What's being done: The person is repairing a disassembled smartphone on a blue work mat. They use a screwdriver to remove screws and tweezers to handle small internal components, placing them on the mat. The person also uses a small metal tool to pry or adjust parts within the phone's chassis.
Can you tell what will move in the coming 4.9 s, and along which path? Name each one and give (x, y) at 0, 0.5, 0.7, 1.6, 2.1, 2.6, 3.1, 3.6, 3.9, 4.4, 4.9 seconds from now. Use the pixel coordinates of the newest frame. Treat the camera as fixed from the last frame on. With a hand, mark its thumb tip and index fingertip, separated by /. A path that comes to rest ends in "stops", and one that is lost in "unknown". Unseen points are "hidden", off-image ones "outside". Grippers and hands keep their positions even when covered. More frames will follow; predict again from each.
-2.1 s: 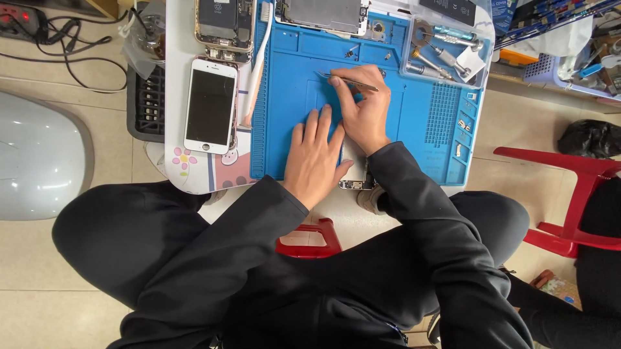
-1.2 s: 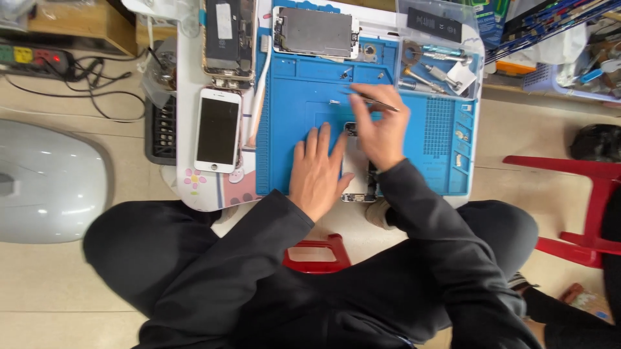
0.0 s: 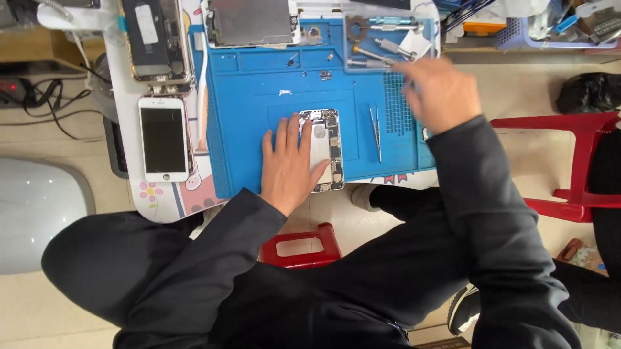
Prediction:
silver precision screwdriver: (392, 47) (393, 42) (384, 60) (322, 95) (321, 94) (317, 100) (314, 103) hidden hidden hidden (312, 105)
right hand: (412, 85)/(395, 68) (400, 47)/(406, 38) (374, 68)/(377, 59) (308, 101)/(318, 97) (306, 102)/(316, 97) (304, 105)/(311, 102) (300, 97)/(306, 99) (311, 96)/(301, 89) (312, 97)/(301, 95) (311, 97)/(300, 92) (299, 103)/(300, 90)

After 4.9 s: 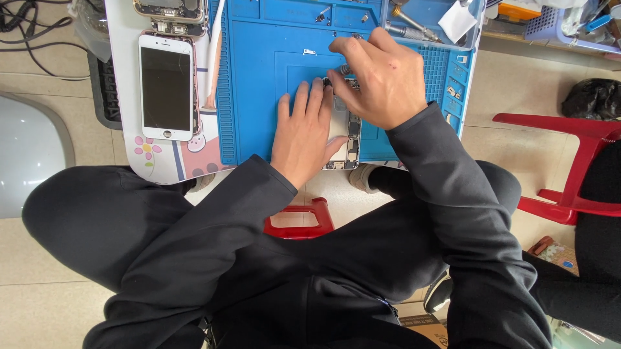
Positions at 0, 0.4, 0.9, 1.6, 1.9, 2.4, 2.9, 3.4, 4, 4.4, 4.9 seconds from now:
metal tweezers: hidden hidden hidden (403, 112) (403, 112) (403, 112) (403, 112) (396, 115) (386, 67) (373, 60) (374, 59)
silver precision screwdriver: (345, 71) (349, 68) (363, 56) (432, 18) outside (434, 8) (433, 14) stops
left hand: (349, 138)/(328, 88) (349, 137)/(327, 88) (348, 137)/(328, 87) (355, 134)/(330, 85) (362, 113)/(336, 56) (363, 115)/(333, 62) (357, 111)/(325, 66) (343, 142)/(329, 93) (345, 168)/(345, 117) stops
right hand: (330, 66)/(335, 50) (339, 65)/(339, 50) (354, 55)/(358, 38) (409, 19)/(421, 16) outside (433, 14)/outside (425, 76)/(404, 71) (411, 91)/(412, 94) (364, 70)/(362, 65) (355, 65)/(353, 59) (356, 63)/(354, 65)

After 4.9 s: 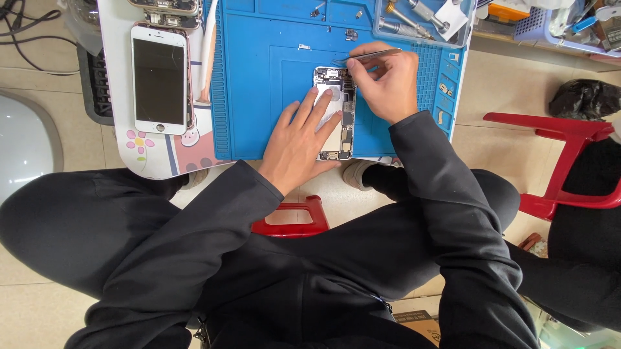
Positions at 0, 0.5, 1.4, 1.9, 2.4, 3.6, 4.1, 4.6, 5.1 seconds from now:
metal tweezers: (369, 55) (368, 58) (367, 58) (369, 55) (364, 60) (366, 59) (366, 42) (320, 25) (315, 25)
right hand: (351, 59)/(349, 61) (349, 61)/(347, 59) (348, 62)/(346, 61) (351, 57)/(348, 56) (346, 63)/(345, 58) (347, 64)/(346, 56) (343, 48)/(341, 37) (304, 29)/(300, 24) (301, 30)/(298, 23)

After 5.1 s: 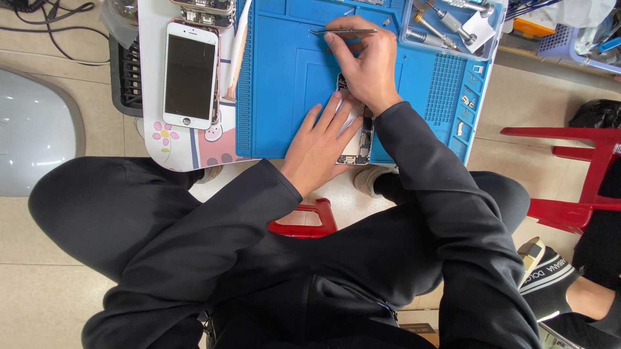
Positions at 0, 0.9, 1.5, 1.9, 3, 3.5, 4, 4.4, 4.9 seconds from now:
metal tweezers: (345, 31) (423, 93) (419, 120) stops
silver precision screwdriver: (451, 22) (451, 22) (451, 22) (451, 22) (459, 15) (453, 57) (441, 51) (385, 57) (379, 57)
left hand: (352, 169)/(361, 115) (354, 169)/(362, 115) (361, 165)/(364, 112) (359, 164)/(362, 116) (357, 162)/(366, 112) (367, 152)/(362, 114) (366, 142)/(360, 110) stops
right hand: (330, 35)/(327, 28) (414, 78)/(410, 74) (428, 110)/(416, 105) (444, 84)/(434, 68) (475, 22)/(477, 22) (449, 55)/(450, 57) (431, 50)/(427, 55) (372, 62)/(368, 61) (365, 63)/(363, 58)

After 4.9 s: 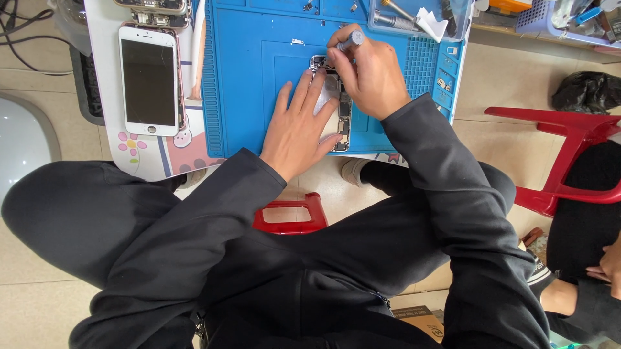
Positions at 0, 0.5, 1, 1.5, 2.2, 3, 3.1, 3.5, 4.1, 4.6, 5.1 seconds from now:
silver precision screwdriver: (346, 45) (347, 43) (339, 52) (339, 54) (341, 48) (342, 49) (342, 49) (360, 32) (460, 1) hidden hidden
left hand: (343, 134)/(334, 100) (343, 134)/(333, 100) (344, 133)/(331, 103) (345, 134)/(331, 103) (345, 135)/(331, 102) (344, 134)/(332, 102) (345, 135)/(332, 102) (344, 135)/(335, 100) (333, 113)/(317, 63) stops
right hand: (332, 52)/(330, 47) (325, 51)/(338, 27) (323, 44)/(327, 35) (333, 47)/(322, 36) (331, 40)/(335, 31) (329, 46)/(333, 34) (332, 45)/(333, 34) (350, 29)/(359, 21) outside outside (435, 24)/(431, 26)

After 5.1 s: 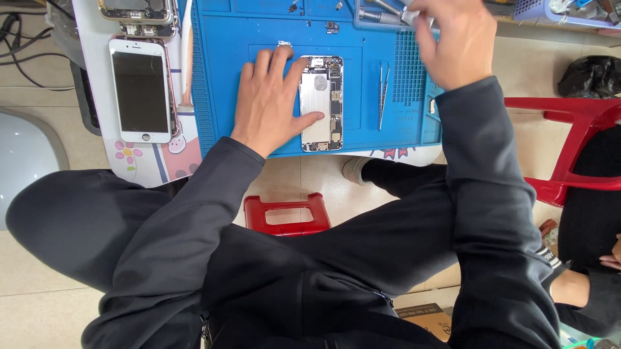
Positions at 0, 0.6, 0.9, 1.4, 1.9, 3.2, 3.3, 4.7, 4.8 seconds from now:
metal tweezers: (383, 96) (391, 86) (396, 70) (349, 59) (344, 53) (336, 65) (336, 66) (322, 60) (324, 58)
right hand: (420, 19)/(415, 20) (392, 81)/(394, 80) (387, 74)/(389, 68) (336, 64)/(332, 61) (332, 62)/(329, 56) (327, 69)/(326, 61) (327, 70)/(325, 62) (323, 63)/(321, 58) (324, 64)/(320, 59)

